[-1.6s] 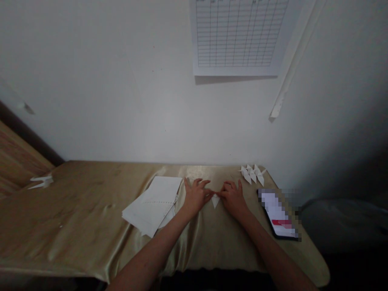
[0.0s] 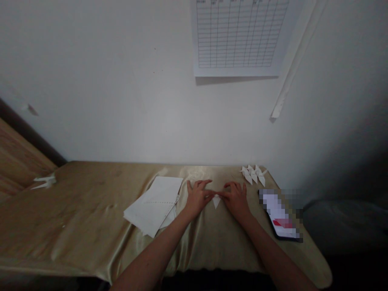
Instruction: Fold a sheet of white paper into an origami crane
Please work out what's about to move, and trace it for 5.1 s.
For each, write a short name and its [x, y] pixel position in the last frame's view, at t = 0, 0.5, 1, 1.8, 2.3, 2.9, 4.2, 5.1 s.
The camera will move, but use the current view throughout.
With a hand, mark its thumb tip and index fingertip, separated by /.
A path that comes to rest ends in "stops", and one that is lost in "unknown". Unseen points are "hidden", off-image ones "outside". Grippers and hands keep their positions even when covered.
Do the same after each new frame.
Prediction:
left hand: [214, 197]/[217, 194] [213, 197]/[215, 194] [212, 196]/[212, 194] [215, 201]/[216, 192] [216, 199]/[213, 194] [213, 199]/[215, 193] [215, 203]/[216, 200] [218, 208]/[215, 200]
right hand: [221, 196]/[217, 194] [221, 196]/[220, 195] [222, 194]/[223, 195] [222, 191]/[219, 190] [222, 195]/[218, 191] [222, 195]/[219, 192] [223, 202]/[222, 202] [223, 198]/[222, 199]

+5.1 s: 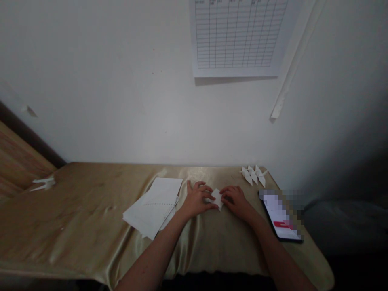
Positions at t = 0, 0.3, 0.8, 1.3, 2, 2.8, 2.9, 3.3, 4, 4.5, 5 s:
left hand: [218, 209]/[216, 202] [218, 206]/[215, 197] [214, 200]/[215, 193] [214, 200]/[215, 194] [215, 196]/[214, 191] [212, 197]/[214, 191] [213, 196]/[214, 191] [214, 196]/[214, 192] [212, 196]/[214, 190] [212, 196]/[214, 190] [221, 208]/[214, 191]
right hand: [223, 200]/[222, 201] [223, 195]/[221, 196] [221, 201]/[221, 191] [222, 195]/[219, 191] [220, 193]/[219, 190] [224, 196]/[220, 190] [223, 195]/[220, 191] stops

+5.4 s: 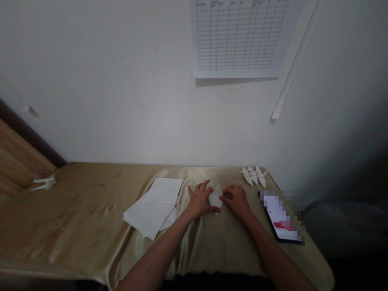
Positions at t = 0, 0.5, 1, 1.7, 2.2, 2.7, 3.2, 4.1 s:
left hand: [220, 213]/[214, 191] [220, 214]/[214, 192] [217, 197]/[214, 192] [213, 189]/[214, 189] [211, 187]/[213, 187] [211, 189]/[214, 188] [212, 198]/[214, 195] [213, 196]/[214, 195]

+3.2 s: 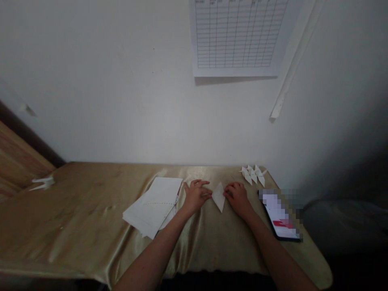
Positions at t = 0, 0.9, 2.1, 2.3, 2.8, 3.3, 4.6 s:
left hand: [211, 197]/[213, 194] [213, 195]/[213, 194] [214, 196]/[211, 196] [213, 196]/[211, 197] [213, 197]/[211, 197] [218, 202]/[215, 200] [217, 198]/[215, 199]
right hand: [225, 193]/[224, 193] [223, 194]/[222, 194] [214, 200]/[221, 194] [215, 205]/[221, 193] [221, 195]/[220, 188] [221, 192]/[221, 190] [219, 192]/[220, 191]

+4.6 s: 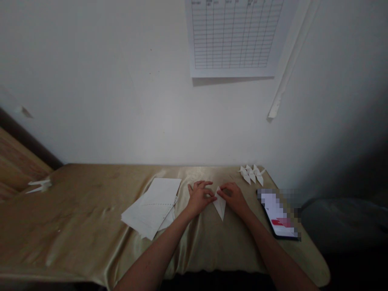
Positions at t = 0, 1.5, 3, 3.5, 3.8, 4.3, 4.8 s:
partly folded white origami paper: [220, 203] [211, 191] stops
left hand: [215, 198]/[214, 199] [211, 198]/[216, 190] [212, 193]/[204, 178] [213, 199]/[217, 187] [215, 200]/[216, 188] [214, 196]/[212, 185] [210, 189]/[208, 178]
right hand: [218, 191]/[219, 191] [216, 202]/[218, 199] stops

